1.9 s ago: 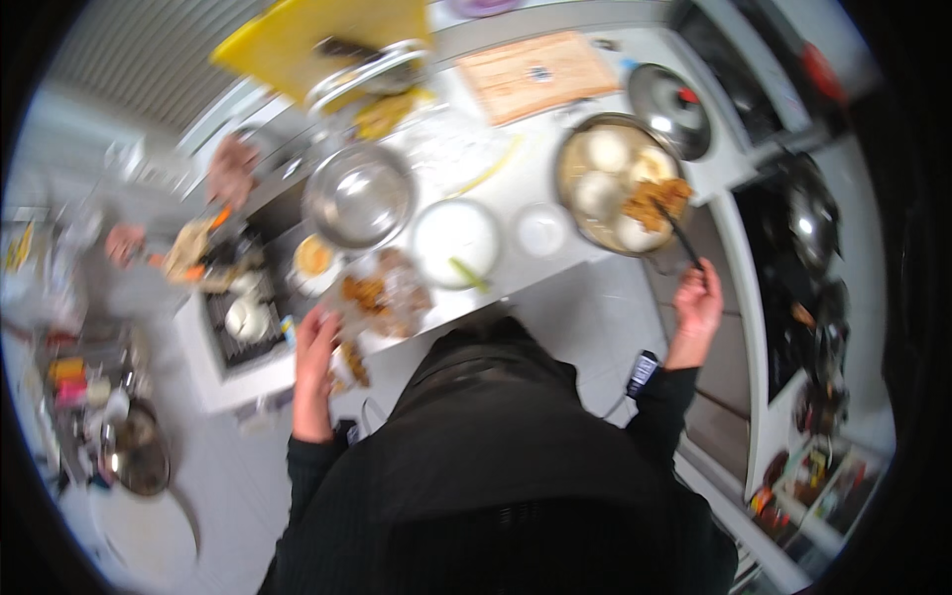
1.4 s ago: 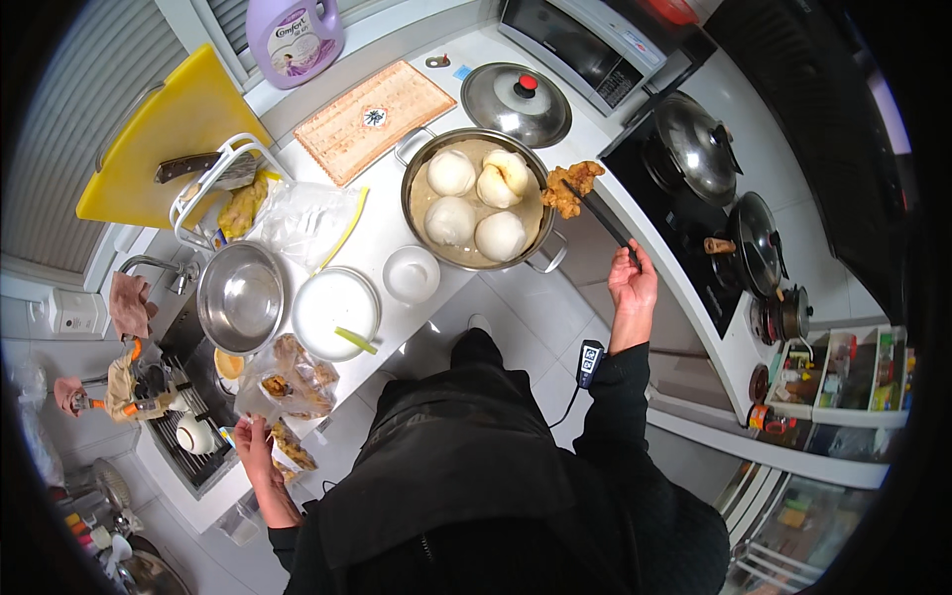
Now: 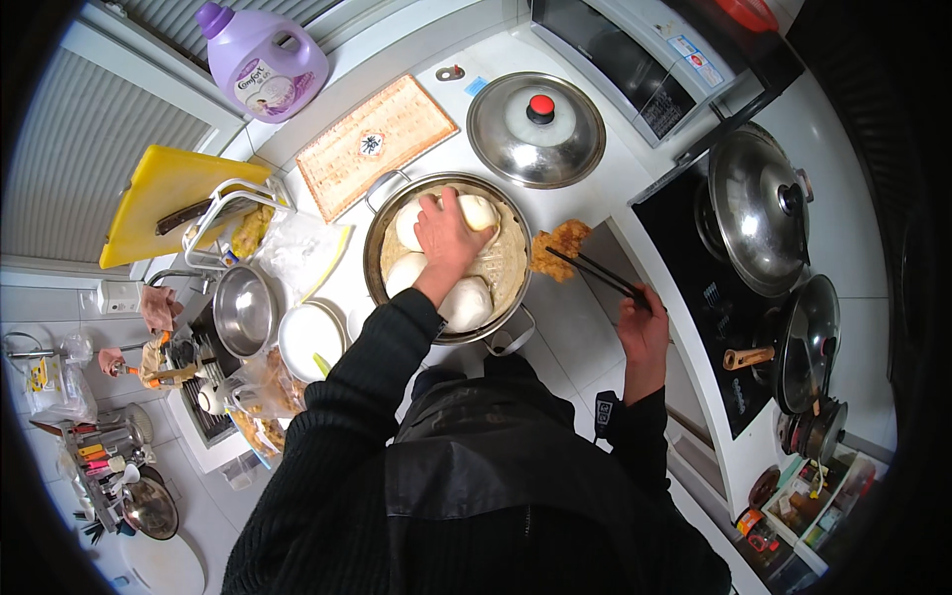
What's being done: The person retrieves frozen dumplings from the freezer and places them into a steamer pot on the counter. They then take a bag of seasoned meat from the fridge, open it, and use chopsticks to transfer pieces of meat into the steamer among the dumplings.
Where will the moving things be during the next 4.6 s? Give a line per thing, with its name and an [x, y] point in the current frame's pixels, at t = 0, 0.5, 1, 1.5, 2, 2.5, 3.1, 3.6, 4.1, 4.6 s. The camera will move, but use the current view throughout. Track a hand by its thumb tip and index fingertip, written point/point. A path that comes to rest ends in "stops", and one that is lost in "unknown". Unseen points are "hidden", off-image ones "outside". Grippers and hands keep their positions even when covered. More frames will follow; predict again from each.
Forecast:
pair of black chopsticks: [598, 274] [574, 268] [509, 250] [510, 249] [542, 245] [254, 369] [257, 389] [258, 394] [289, 368] [289, 361]
piece of brown seasoned meat: [559, 250] [498, 256] [447, 253] stops
left hand: [490, 231]/[457, 199] [446, 218]/[418, 189] [403, 288]/[386, 271] [398, 308]/[382, 289] [351, 393]/[340, 375] [232, 402]/[242, 405] [236, 415]/[243, 406] [237, 432]/[235, 412] [250, 433]/[247, 417] [255, 430]/[254, 416]
right hand: [650, 289]/[640, 285] [613, 260]/[598, 264] [533, 234]/[521, 240] [538, 234]/[527, 238] [596, 230]/[579, 230] [249, 343]/[257, 348] [251, 388]/[255, 383] [252, 393]/[256, 387] [279, 351]/[289, 360] [282, 339]/[290, 347]

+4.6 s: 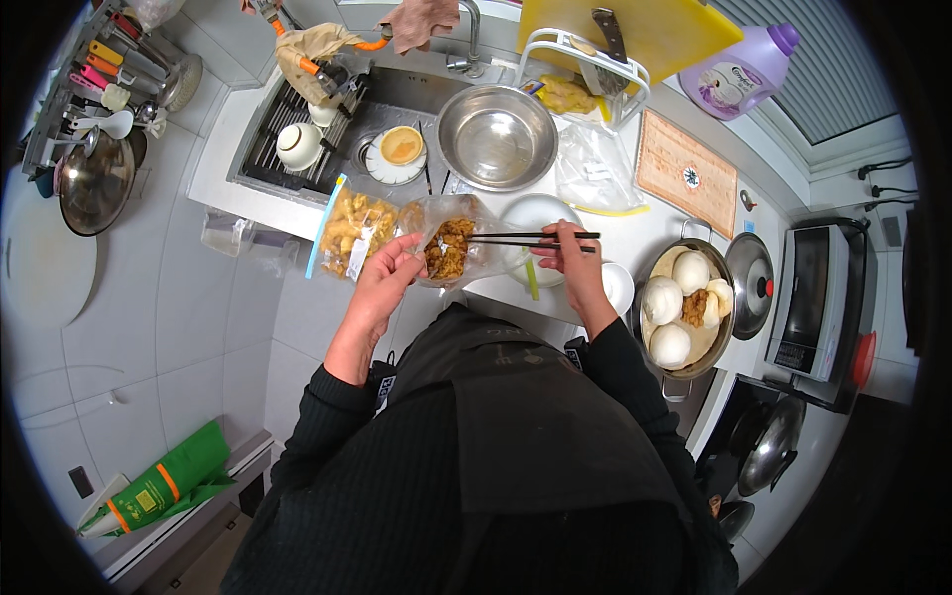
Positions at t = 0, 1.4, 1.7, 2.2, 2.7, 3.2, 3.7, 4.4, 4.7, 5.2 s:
pair of black chopsticks: [531, 239] [535, 238] [662, 272] [742, 375] [734, 372] [735, 361] [720, 309] [477, 218] [470, 222] [499, 219]
piece of brown seasoned meat: hidden [453, 235] [565, 229] [711, 332] [704, 342] stops
left hand: [421, 258]/[422, 238] [408, 259]/[408, 241] [412, 243]/[409, 226] [426, 238]/[426, 223] [418, 249]/[418, 237] [418, 249]/[418, 237] [411, 244]/[412, 224] [411, 253]/[412, 217] [412, 253]/[416, 218] [410, 248]/[410, 214]
right hand: [562, 223]/[545, 231] [577, 222]/[558, 231] [711, 287]/[690, 284] [766, 389]/[751, 383] [757, 378]/[743, 374] [756, 364]/[743, 358] [762, 323]/[738, 310] [489, 201]/[482, 204] [485, 202]/[477, 209] [521, 196]/[508, 209]

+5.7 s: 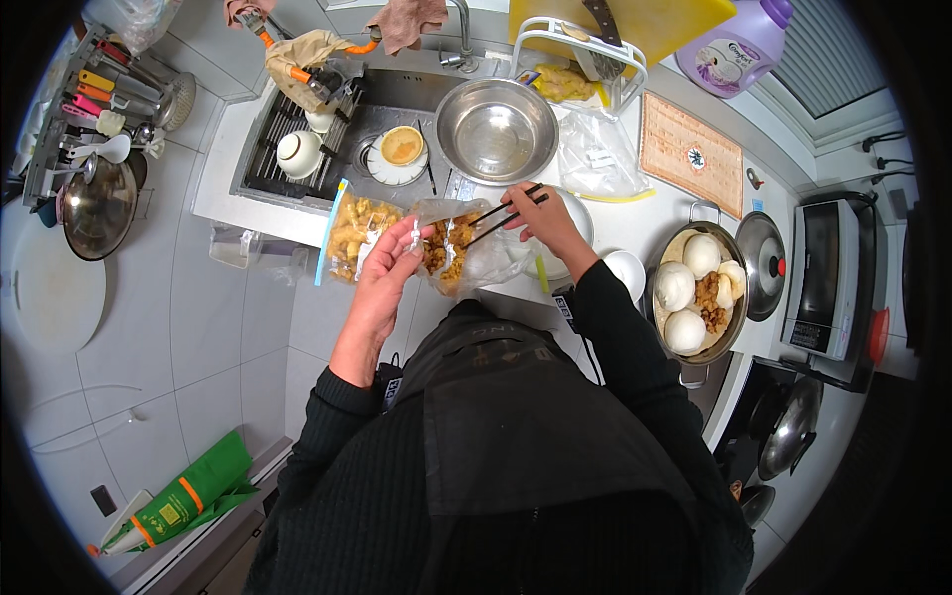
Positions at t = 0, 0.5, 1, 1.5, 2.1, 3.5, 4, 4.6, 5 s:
pair of black chopsticks: [503, 213] [518, 218] [690, 273] [750, 358] [756, 354] [494, 214] [513, 232] [534, 237] [515, 237]
piece of brown seasoned meat: [458, 234] [453, 229] [582, 207] [707, 294] [706, 303] stops
left hand: [419, 251]/[417, 219] [418, 251]/[418, 221] [409, 232]/[407, 214] [428, 228]/[426, 214] [415, 237]/[414, 225] [431, 268]/[424, 219] [425, 269]/[418, 223] [419, 297]/[409, 244] [436, 294]/[424, 232]
right hand: [513, 190]/[506, 204] [542, 192]/[527, 206] [735, 290]/[714, 284] [770, 374]/[755, 365] [773, 353]/[756, 350] [499, 193]/[496, 204] [532, 207]/[519, 221] [569, 212]/[548, 227] [529, 216]/[514, 228]

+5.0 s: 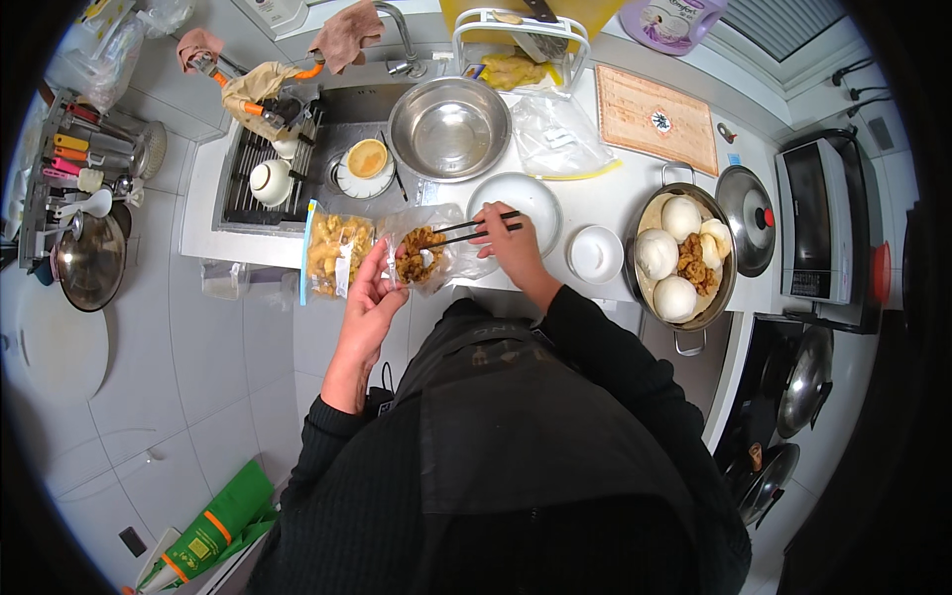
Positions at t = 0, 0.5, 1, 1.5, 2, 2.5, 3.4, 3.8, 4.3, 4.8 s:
pair of black chopsticks: [476, 229] [582, 231] [606, 247] [603, 237] [601, 255] stops
thin clear plastic bag of seasoned meat: [427, 251] [433, 246] [440, 249] [440, 250] [425, 255] [412, 260] [475, 298] [483, 360] [555, 387] [598, 407]
left hand: [404, 296]/[386, 238] [399, 280]/[380, 231] [396, 254]/[382, 221] [390, 251]/[379, 222] [381, 294]/[367, 248] [375, 299]/[358, 253] [405, 313]/[376, 257] [452, 379]/[424, 303] [501, 419]/[485, 343] [573, 445]/[561, 367]
right hand: [489, 206]/[477, 221] [625, 221]/[599, 225] [586, 290]/[593, 277] [585, 291]/[588, 276] [616, 304]/[604, 279] [489, 252]/[480, 242] [426, 321]/[420, 288] [477, 360]/[484, 332] [553, 372]/[541, 359] [597, 390]/[591, 378]

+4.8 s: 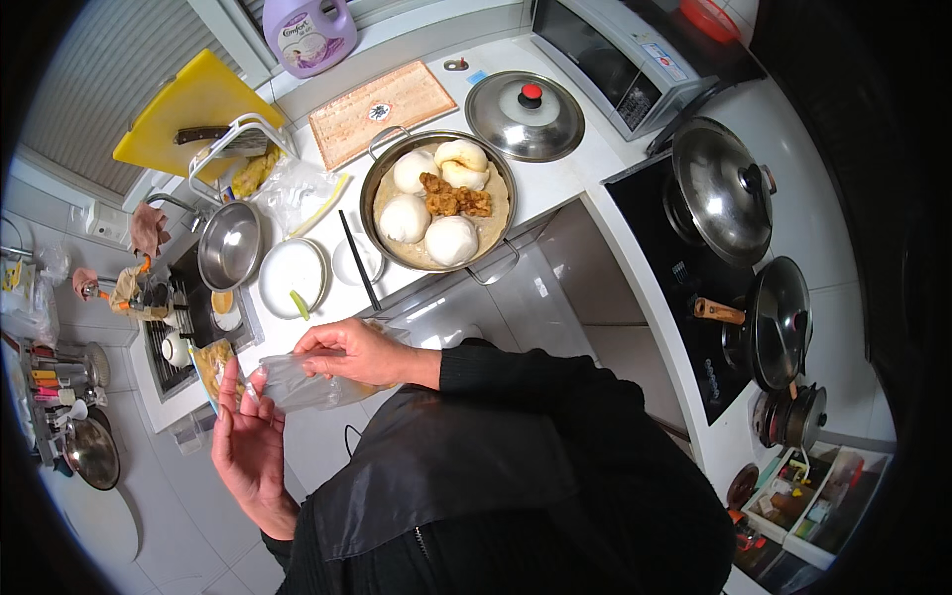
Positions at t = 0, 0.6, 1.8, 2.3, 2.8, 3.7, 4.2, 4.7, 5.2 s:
pair of black chopsticks: [359, 260] [359, 260] [352, 258] [339, 421] [386, 406] [516, 395] [525, 209] [500, 206] [498, 190]
thin clear plastic bag of seasoned meat: [309, 384] [326, 445] [299, 476] [309, 472] [326, 466] [375, 433] [368, 419] [369, 414] [369, 408]
piece of brown seasoned meat: hidden hidden hidden hidden [363, 425] [396, 360] [485, 215] [478, 219] [480, 226]
left hand: [222, 408]/[233, 363] [299, 473]/[269, 431] [303, 514]/[254, 488] [319, 503]/[261, 467] [345, 496]/[282, 444] [349, 465]/[306, 409] [338, 449]/[306, 409] unknown
right hand: [308, 370]/[299, 363] [358, 420]/[345, 413] [358, 259]/[357, 258] [330, 430]/[337, 427] [373, 413]/[371, 411] [493, 379]/[481, 390] [504, 199]/[501, 206] [479, 207]/[485, 209] [485, 184]/[485, 194]

